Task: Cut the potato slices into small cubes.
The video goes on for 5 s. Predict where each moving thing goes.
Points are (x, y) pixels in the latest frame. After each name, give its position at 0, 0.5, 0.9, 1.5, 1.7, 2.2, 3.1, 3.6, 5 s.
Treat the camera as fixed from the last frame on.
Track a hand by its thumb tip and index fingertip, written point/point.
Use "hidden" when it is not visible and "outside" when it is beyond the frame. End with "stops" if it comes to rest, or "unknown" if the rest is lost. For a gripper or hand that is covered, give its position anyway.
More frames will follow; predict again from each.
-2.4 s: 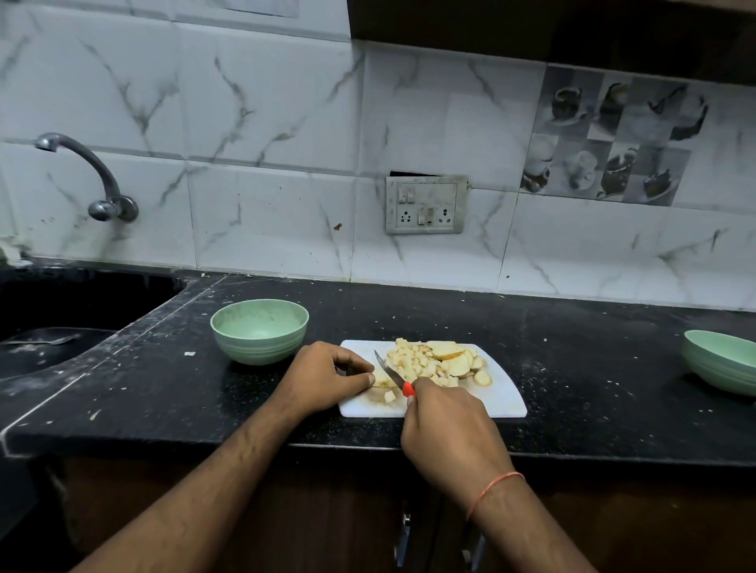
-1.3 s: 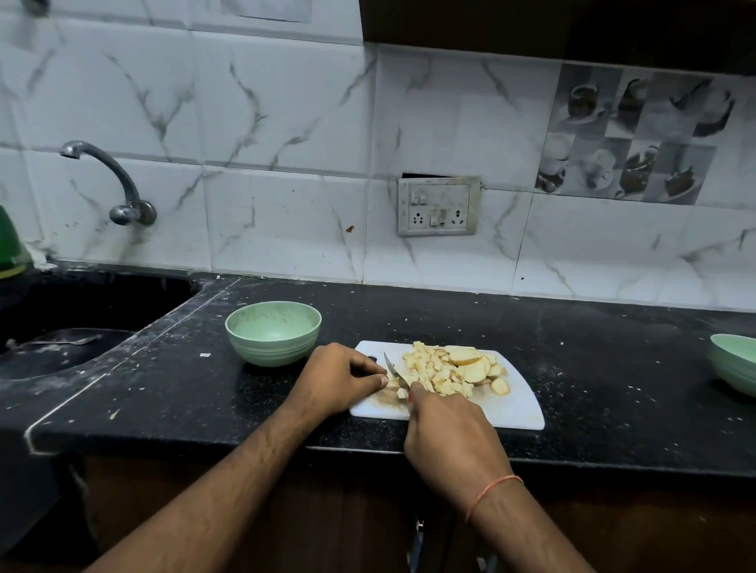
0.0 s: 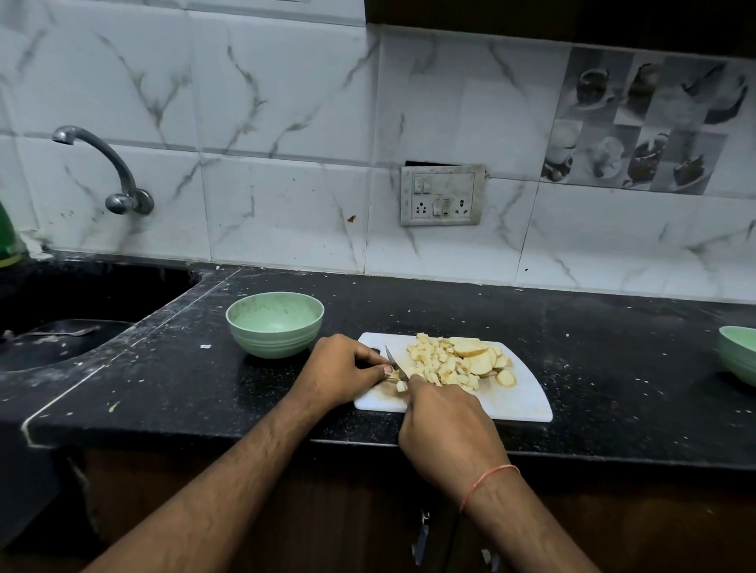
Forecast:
small knife with red handle: (404, 376) (418, 376) (452, 344) (451, 337) (447, 340) (447, 340) (475, 324) (484, 320) (483, 321)
left hand: (386, 371)/(390, 365) (387, 371)/(388, 364) (395, 371)/(401, 361) (436, 329)/(434, 333) (429, 328)/(430, 336) (435, 330)/(433, 335) (414, 303)/(425, 334) (415, 352)/(419, 347) (406, 333)/(416, 318)
right hand: (416, 398)/(409, 388) (440, 400)/(422, 377) (469, 360)/(456, 337) (465, 357)/(454, 329) (462, 359)/(450, 331) (463, 360)/(450, 334) (486, 343)/(477, 322) (492, 338)/(482, 319) (494, 337)/(484, 318)

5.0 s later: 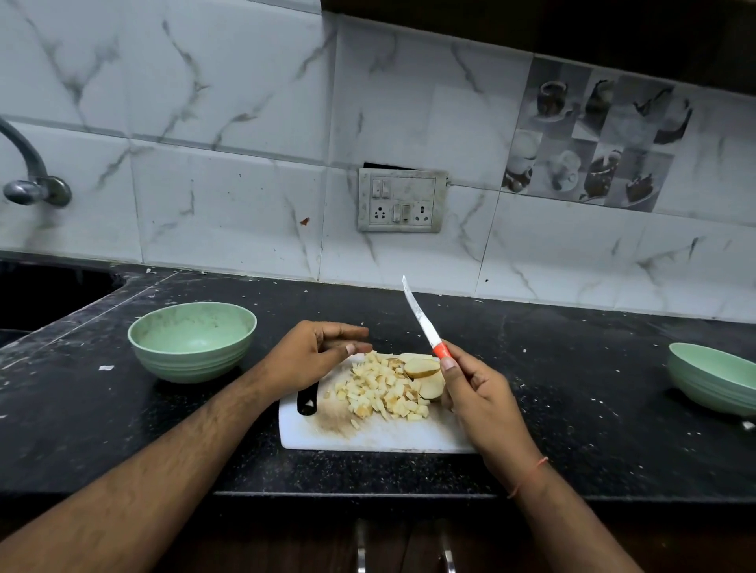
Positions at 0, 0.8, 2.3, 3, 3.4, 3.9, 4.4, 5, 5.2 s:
small knife with red handle: (435, 340) (462, 335) (379, 419) (403, 399) (406, 382) (364, 408) (359, 412) (348, 407) (341, 396)
thick oblong potato slice: (421, 364) (428, 361) (322, 345) (339, 358) (340, 387) stops
left hand: (351, 351)/(364, 334) (427, 369)/(435, 357) (309, 335)/(314, 326) (339, 361)/(355, 351) (334, 387)/(352, 375) (324, 389)/(338, 361) (328, 397)/(344, 360) (335, 396)/(340, 362) (339, 398)/(340, 369)
right hand: (446, 359)/(436, 337) (468, 349)/(457, 334) (401, 445)/(386, 386) (423, 410)/(407, 420) (414, 402)/(394, 391) (378, 414)/(367, 419) (370, 428)/(367, 414) (358, 415)/(356, 420) (350, 416)/(347, 411)

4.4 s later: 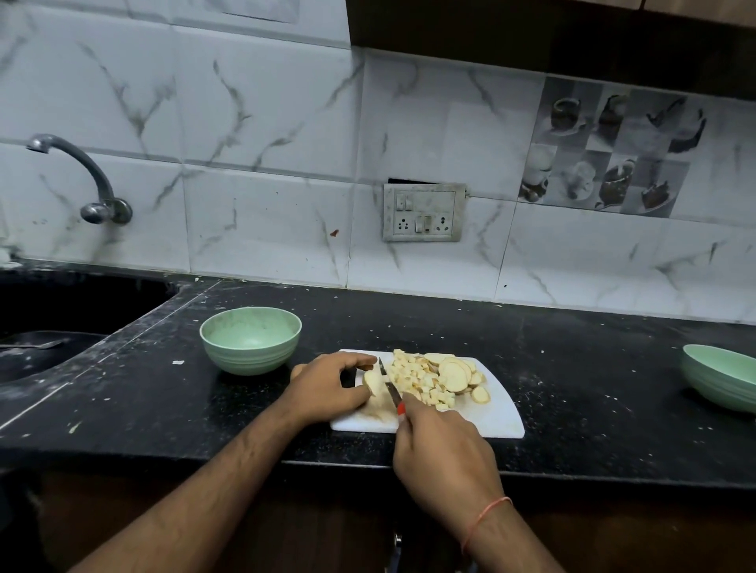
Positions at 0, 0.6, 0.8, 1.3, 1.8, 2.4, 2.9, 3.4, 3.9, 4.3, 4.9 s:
small knife with red handle: (396, 398) (385, 394) (379, 386) (389, 397) (377, 385) (383, 407) (377, 388) (375, 396) (404, 413) (406, 407) (401, 402)
left hand: (366, 388)/(378, 357) (371, 387)/(374, 358) (375, 389)/(375, 365) (374, 393)/(368, 366) (366, 390)/(367, 366) (370, 392)/(366, 370) (367, 389)/(367, 370) (370, 388)/(360, 368) (363, 383)/(378, 365) (357, 385)/(378, 370) (358, 386)/(374, 370)
right hand: (406, 411)/(401, 401) (395, 401)/(392, 406) (387, 402)/(384, 399) (398, 420)/(388, 400) (383, 402)/(379, 396) (391, 428)/(386, 391) (385, 404)/(379, 393) (383, 427)/(377, 385) (416, 427)/(406, 398) (423, 425)/(411, 408) (412, 421)/(404, 389)

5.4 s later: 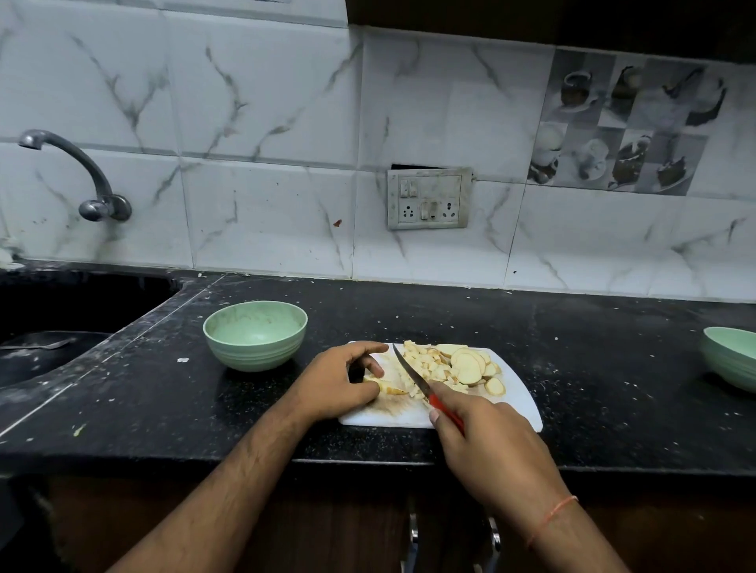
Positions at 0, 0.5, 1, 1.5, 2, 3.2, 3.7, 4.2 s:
small knife with red handle: (425, 388) (426, 378) (457, 345) (461, 344) (460, 344) (438, 376) (408, 401) (408, 402)
left hand: (371, 388)/(387, 348) (364, 378)/(380, 352) (366, 366)/(380, 345) (361, 361)/(398, 357) (376, 378)/(391, 368) (383, 392)/(387, 381) (384, 394)/(385, 383) (375, 395)/(376, 387)
right hand: (435, 402)/(429, 367) (432, 395)/(429, 355) (467, 366)/(459, 343) (468, 362)/(460, 343) (468, 362)/(460, 344) (446, 393)/(439, 359) (429, 434)/(414, 386) (422, 416)/(409, 378)

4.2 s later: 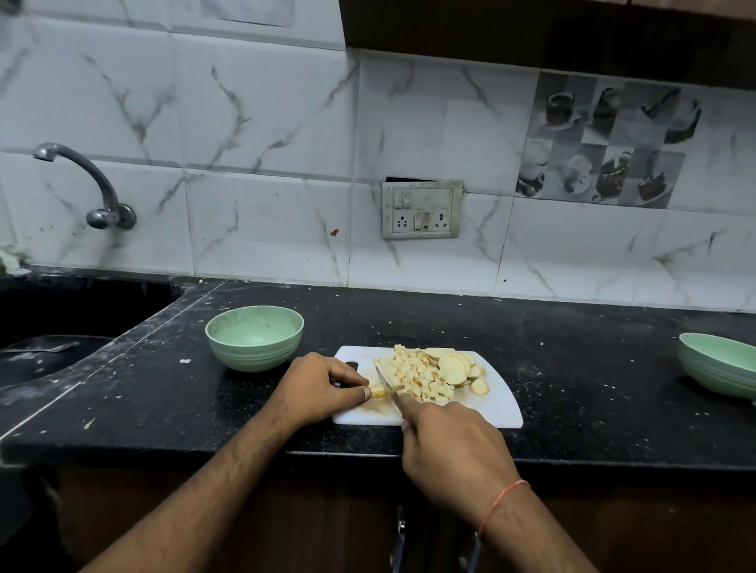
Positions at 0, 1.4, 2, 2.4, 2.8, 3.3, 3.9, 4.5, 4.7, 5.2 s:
small knife with red handle: (396, 398) (396, 401) (371, 395) (416, 378) (467, 346) (480, 341) (488, 338) (475, 340) (425, 367) (402, 386)
thin oval potato slice: (439, 352) (439, 352) (439, 352) (439, 352) (439, 352) (439, 352) (445, 355) (367, 338) (355, 332) (366, 353)
left hand: (367, 394)/(368, 386) (368, 393)/(366, 386) (364, 392)/(364, 387) (366, 391)/(363, 386) (367, 390)/(371, 380) (421, 339)/(426, 333) (453, 368)/(463, 355) (366, 348)/(366, 351) (355, 341)/(355, 342) (362, 356)/(363, 336)
right hand: (407, 410)/(397, 376) (412, 418)/(399, 382) (385, 429)/(378, 393) (433, 391)/(410, 356) (480, 360)/(470, 337) (490, 356)/(480, 334) (499, 352)/(488, 331) (484, 355)/(479, 330) (433, 382)/(420, 352) (424, 410)/(407, 371)

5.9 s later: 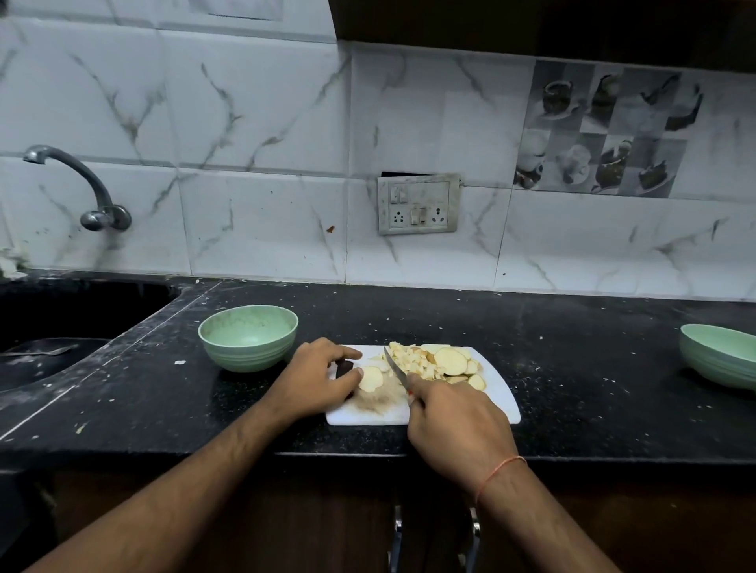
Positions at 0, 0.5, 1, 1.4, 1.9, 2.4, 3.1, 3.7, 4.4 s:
small knife with red handle: (403, 378) (396, 380) (378, 373) (385, 380) (373, 383) (372, 376) (375, 384) (372, 402) (359, 379)
left hand: (359, 369)/(363, 360) (364, 379)/(366, 362) (369, 380)/(366, 366) (369, 381)/(364, 368) (366, 384)/(361, 369) (356, 384)/(360, 370) (360, 384)/(359, 376) (359, 384)/(358, 376) (356, 382)/(352, 379)
right hand: (418, 386)/(404, 367) (409, 386)/(401, 370) (386, 399)/(382, 385) (395, 398)/(388, 375) (376, 418)/(377, 382) (378, 403)/(379, 391) (382, 405)/(378, 386) (379, 431)/(375, 389) (367, 416)/(366, 388)

